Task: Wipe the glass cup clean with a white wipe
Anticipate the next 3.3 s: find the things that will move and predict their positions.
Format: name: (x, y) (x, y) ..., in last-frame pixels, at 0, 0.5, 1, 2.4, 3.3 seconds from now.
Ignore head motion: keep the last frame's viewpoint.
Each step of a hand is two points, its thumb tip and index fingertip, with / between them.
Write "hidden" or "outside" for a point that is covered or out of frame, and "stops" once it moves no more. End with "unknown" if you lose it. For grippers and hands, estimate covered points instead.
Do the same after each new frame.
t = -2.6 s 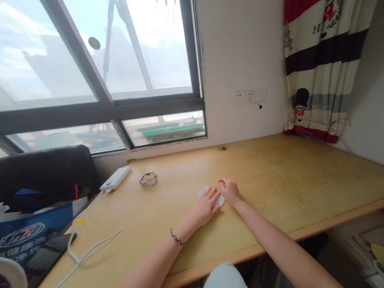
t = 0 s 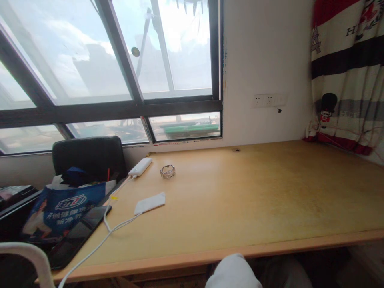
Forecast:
white wipe: (150, 203) (150, 203) (150, 203) (150, 203) (210, 178)

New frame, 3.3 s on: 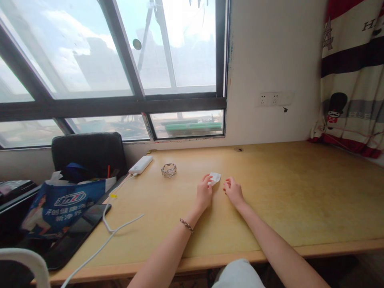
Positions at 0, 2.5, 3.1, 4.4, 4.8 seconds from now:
clear glass cup: (169, 170) (169, 171) (215, 178) (221, 183) (221, 184)
white wipe: (214, 178) (225, 182) (224, 181) (225, 183) (226, 186)
left hand: (210, 186)/(214, 178) (170, 173)/(169, 174) (217, 183)/(212, 182) (226, 192)/(223, 187) (226, 190)/(223, 188)
right hand: (225, 183)/(225, 181) (229, 177)/(227, 178) (231, 174)/(222, 177) (228, 180)/(226, 179) (225, 181)/(224, 182)

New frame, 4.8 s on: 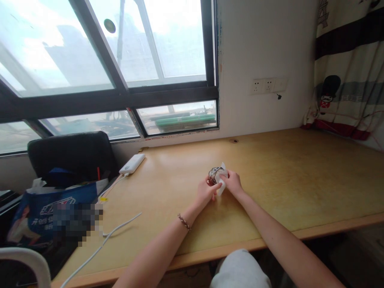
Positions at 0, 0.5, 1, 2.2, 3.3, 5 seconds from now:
clear glass cup: (216, 178) (218, 176) (218, 176) (217, 178) (219, 174) (224, 171)
left hand: (222, 183)/(218, 181) (219, 180)/(216, 178) (215, 176)/(220, 176) (207, 171)/(218, 175) (211, 171)/(216, 175) (220, 177)/(220, 168)

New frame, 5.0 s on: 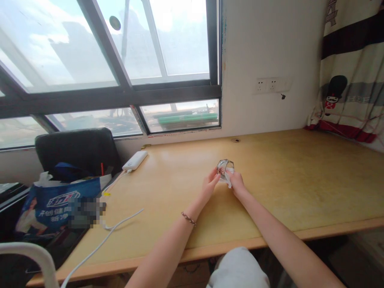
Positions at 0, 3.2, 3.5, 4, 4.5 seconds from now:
white wipe: (226, 174) (222, 181) stops
left hand: (222, 175)/(221, 167) (217, 173)/(222, 173) (210, 169)/(220, 174) (215, 172)/(221, 177) (217, 174)/(222, 179)

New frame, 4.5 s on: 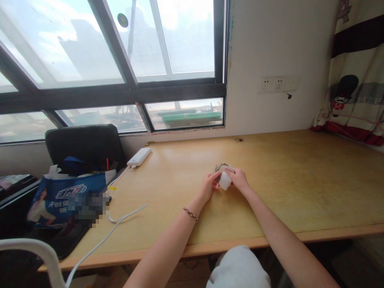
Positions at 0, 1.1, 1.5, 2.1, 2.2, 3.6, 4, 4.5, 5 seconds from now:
white wipe: (226, 180) (218, 174) (221, 175) (216, 168) (217, 168) (224, 171) (224, 172) (227, 168) (217, 169)
left hand: (220, 173)/(225, 178) (221, 173)/(221, 173) (218, 171)/(220, 176) (217, 171)/(220, 167) (218, 173)/(221, 166) (228, 180)/(229, 173) (232, 182)/(231, 188) (228, 179)/(229, 168) (218, 168)/(225, 166)
right hand: (227, 169)/(225, 174) (221, 174)/(223, 168) (229, 168)/(229, 173) (227, 170)/(225, 173) (227, 169)/(226, 173) (233, 166)/(228, 168) (233, 166)/(228, 168) (235, 165)/(230, 166) (234, 164)/(228, 162)

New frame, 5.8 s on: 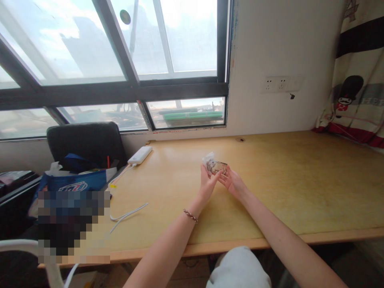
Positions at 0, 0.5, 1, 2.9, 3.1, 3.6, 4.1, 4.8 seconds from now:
clear glass cup: (218, 169) (230, 172) (229, 174) (239, 168) (236, 171) (237, 171) (231, 176) (232, 175)
white wipe: (209, 161) (218, 164) (221, 163) (228, 171) (225, 168) (228, 167) (230, 166) (231, 169)
left hand: (221, 172)/(213, 164) (233, 185)/(222, 167) (218, 169)/(224, 166) (242, 190)/(235, 169) (236, 185)/(229, 166) (239, 188)/(235, 170) (239, 187)/(239, 172) (240, 189)/(238, 171)
right hand: (228, 166)/(220, 165) (238, 165)/(229, 165) (236, 164)/(226, 166) (247, 165)/(241, 162) (242, 166)/(236, 163) (244, 165)/(237, 164) (235, 172)/(232, 167) (235, 166)/(230, 167)

